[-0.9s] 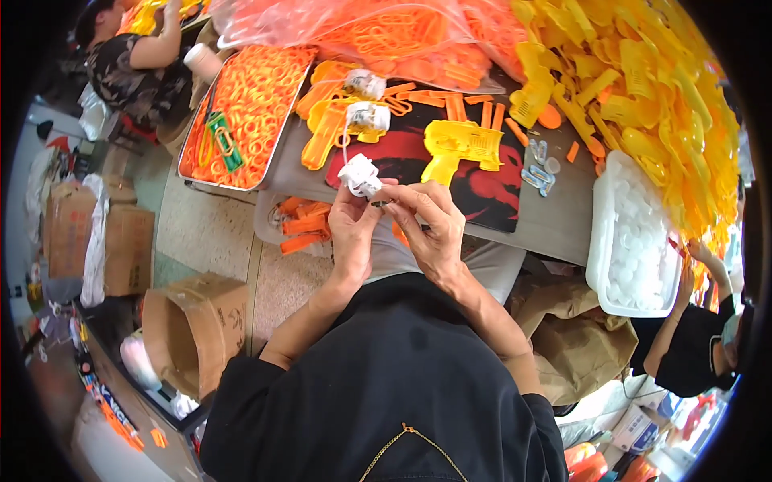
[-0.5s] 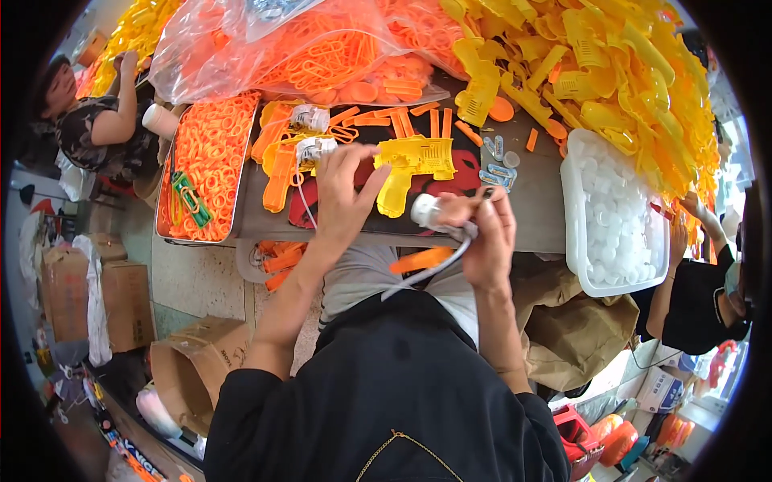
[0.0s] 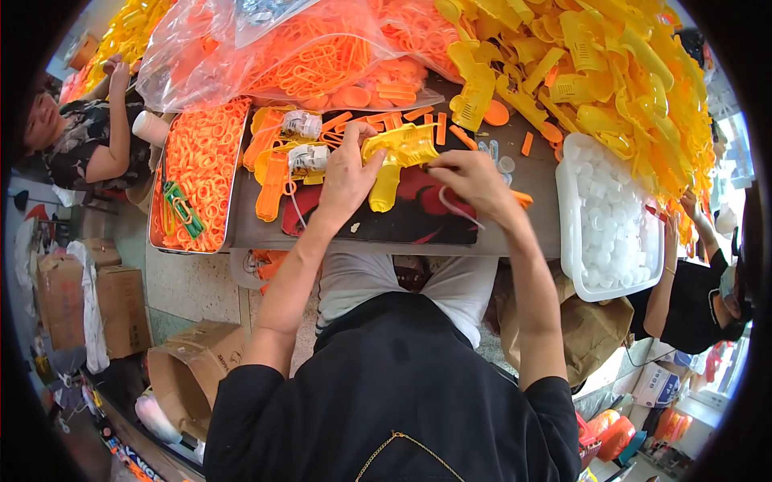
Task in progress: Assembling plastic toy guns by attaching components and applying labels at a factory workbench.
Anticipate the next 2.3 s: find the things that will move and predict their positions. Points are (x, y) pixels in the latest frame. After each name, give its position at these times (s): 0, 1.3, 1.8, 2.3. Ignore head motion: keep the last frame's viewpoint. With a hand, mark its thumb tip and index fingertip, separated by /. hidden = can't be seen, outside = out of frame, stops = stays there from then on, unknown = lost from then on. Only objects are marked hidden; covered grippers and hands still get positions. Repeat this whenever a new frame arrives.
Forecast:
white motor assembly with tube and orange piece: (464, 193) (447, 185) (442, 174) (440, 178)
left hand: (385, 157)/(372, 134) (397, 163)/(396, 143) stops
right hand: (438, 170)/(436, 167) (430, 171)/(435, 170) (424, 162)/(428, 162) (423, 167)/(431, 166)

